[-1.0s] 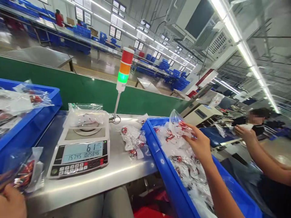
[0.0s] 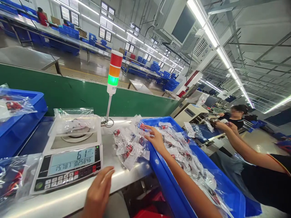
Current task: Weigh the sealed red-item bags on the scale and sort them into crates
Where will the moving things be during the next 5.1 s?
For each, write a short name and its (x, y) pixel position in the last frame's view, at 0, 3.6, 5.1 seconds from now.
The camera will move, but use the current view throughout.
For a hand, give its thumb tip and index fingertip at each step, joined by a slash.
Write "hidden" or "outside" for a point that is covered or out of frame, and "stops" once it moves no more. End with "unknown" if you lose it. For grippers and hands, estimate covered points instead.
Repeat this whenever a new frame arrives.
right hand: (146, 136)/(143, 126) (178, 160)/(177, 156) (162, 132)/(157, 131)

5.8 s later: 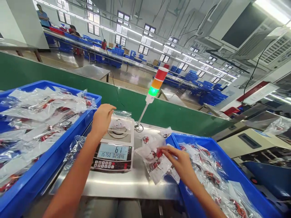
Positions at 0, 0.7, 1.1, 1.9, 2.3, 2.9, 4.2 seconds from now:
clear bag with red item: (119, 123) (74, 93) (49, 114) hidden hidden hidden hidden
clear bag with red item: (155, 159) (117, 122) (117, 123) (117, 123) (118, 123) (74, 122) hidden
clear bag with red item: hidden hidden hidden (159, 154) (153, 131) (121, 124) (121, 124)
left hand: (113, 111)/(117, 111) (54, 84)/(56, 81) (25, 115)/(21, 112) (114, 109)/(116, 109) (122, 110)/(119, 110) (69, 113)/(70, 115) (95, 110)/(97, 104)
right hand: (160, 149)/(156, 151) (126, 114)/(122, 114) (145, 124)/(141, 123) (166, 144)/(163, 146) (161, 124)/(157, 126) (144, 127)/(141, 126) (155, 149)/(154, 143)

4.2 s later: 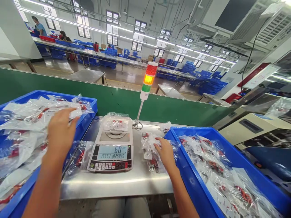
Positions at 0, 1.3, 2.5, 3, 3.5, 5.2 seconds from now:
clear bag with red item: (152, 147) (111, 121) (112, 124) (87, 115) (124, 175) (115, 123)
clear bag with red item: hidden hidden (155, 131) (115, 129) (115, 129) hidden
left hand: (88, 114)/(90, 107) (46, 117)/(45, 117) (108, 112)/(109, 114) (76, 112)/(76, 113) (118, 175)/(116, 166) unknown
right hand: (155, 145)/(154, 140) (140, 119)/(137, 118) (160, 122)/(163, 129) (131, 117)/(133, 114) (135, 173)/(135, 173) (146, 138)/(147, 135)

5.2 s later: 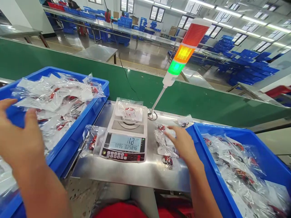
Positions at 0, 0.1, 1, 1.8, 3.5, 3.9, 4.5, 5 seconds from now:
clear bag with red item: (166, 147) (166, 147) (184, 150) (130, 113) (125, 89) hidden hidden hidden
clear bag with red item: (161, 132) (161, 132) (161, 132) (161, 132) (162, 113) (129, 115) stops
clear bag with red item: (167, 161) (167, 161) (167, 161) (167, 161) (167, 161) (167, 161) (171, 149) (180, 147)
right hand: (163, 132)/(164, 128) (163, 146)/(165, 139) (198, 151)/(193, 151) (162, 131)/(161, 128) (168, 118)/(165, 114) (157, 119)/(156, 118) (169, 149)/(166, 149) (198, 147)/(196, 149)

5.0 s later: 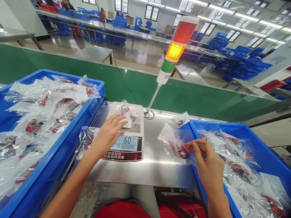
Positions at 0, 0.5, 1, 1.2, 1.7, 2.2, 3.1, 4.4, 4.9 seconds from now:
clear bag with red item: (87, 139) (87, 139) (87, 139) (87, 139) (87, 139) (87, 139) (87, 139) (92, 138) (116, 97)
clear bag with red item: (124, 114) (108, 95) hidden hidden hidden hidden hidden hidden hidden
clear bag with red item: (175, 144) (149, 105) (125, 119) (125, 119) (124, 117) (122, 109) (124, 116) (154, 142) (154, 142)
clear bag with red item: hidden (167, 141) (166, 134) (167, 133) (175, 132) (166, 124) (178, 132) (175, 130) (189, 139)
left hand: (123, 130)/(128, 123) (98, 90)/(98, 91) (70, 108)/(64, 95) (100, 116)/(100, 110) (123, 130)/(126, 118) (116, 103)/(121, 104) (124, 135)/(125, 118) (95, 132)/(96, 129) (114, 102)/(121, 96)
right hand: (192, 143)/(191, 145) (165, 106)/(162, 108) (163, 134)/(165, 131) (166, 137)/(166, 134) (182, 131)/(177, 130) (169, 126)/(167, 124) (181, 135)/(180, 132) (165, 127)/(169, 127) (183, 136)/(186, 136)

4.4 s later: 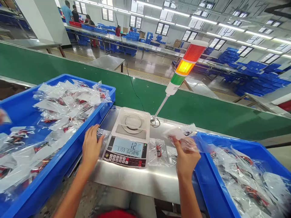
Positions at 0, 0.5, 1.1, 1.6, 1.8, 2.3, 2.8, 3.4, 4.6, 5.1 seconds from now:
clear bag with red item: (101, 138) (128, 102) (135, 122) (135, 122) (135, 122) (135, 122) (134, 121) (137, 123) (136, 124) (115, 137)
clear bag with red item: (182, 140) (197, 151) (161, 171) (157, 178) (163, 179) (162, 201) (176, 178) (175, 175) (173, 173) (169, 144)
left hand: (105, 133)/(105, 130) (128, 107)/(134, 102) (160, 178)/(157, 166) (151, 166)/(150, 174) (147, 174)/(150, 184) (159, 196)/(159, 202) (132, 117)/(134, 118) (127, 116)/(127, 110) (133, 126)/(135, 125) unknown
right hand: (173, 136)/(176, 136) (191, 147)/(194, 148) (165, 173)/(165, 172) (170, 174)/(166, 179) (185, 178)/(175, 177) (164, 208)/(160, 195) (186, 183)/(182, 179) (184, 179)/(182, 176) (183, 176)/(181, 174) (180, 145)/(174, 144)

